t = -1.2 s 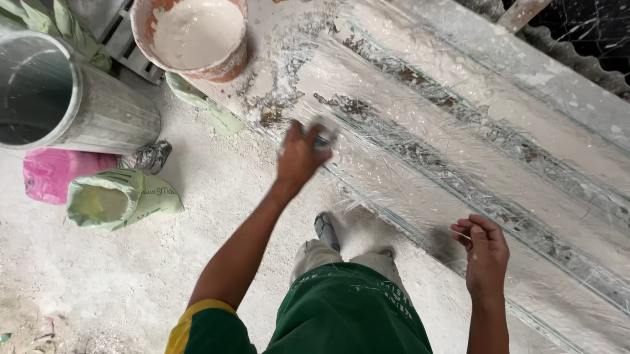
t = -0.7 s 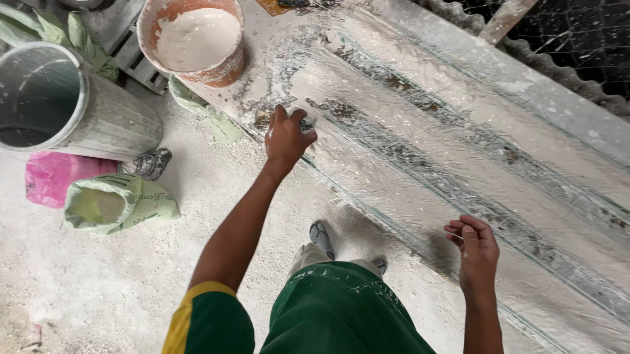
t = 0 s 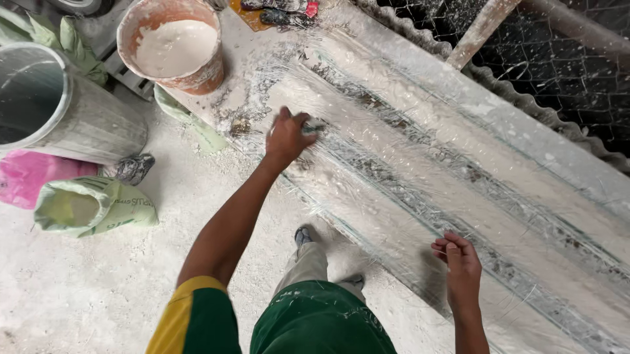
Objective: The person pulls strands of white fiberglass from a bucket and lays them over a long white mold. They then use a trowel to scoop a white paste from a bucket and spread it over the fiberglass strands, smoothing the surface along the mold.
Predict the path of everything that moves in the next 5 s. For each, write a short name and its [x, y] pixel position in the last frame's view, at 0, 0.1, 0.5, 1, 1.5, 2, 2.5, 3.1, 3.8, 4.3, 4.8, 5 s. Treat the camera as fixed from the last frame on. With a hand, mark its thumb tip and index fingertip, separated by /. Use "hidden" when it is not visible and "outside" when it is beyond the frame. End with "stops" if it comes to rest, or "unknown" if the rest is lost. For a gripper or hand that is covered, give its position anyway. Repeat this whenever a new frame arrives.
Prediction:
small gray rectangular scraper: [309, 127] [302, 101] [345, 48] [269, 55] [254, 55] [255, 48] [255, 48] hidden hidden hidden hidden hidden
left hand: [313, 136]/[307, 117] [308, 119]/[299, 98] [361, 72]/[355, 50] [259, 70]/[260, 72] [256, 75]/[245, 81] [316, 125]/[298, 105] [402, 195]/[385, 168] [581, 340]/[568, 312] outside outside outside outside
right hand: [452, 244]/[446, 236] [451, 235]/[448, 227] [423, 137]/[429, 125] [349, 93]/[348, 70] [339, 73]/[338, 52] [390, 111]/[386, 90] [473, 165]/[465, 140] outside outside outside outside outside

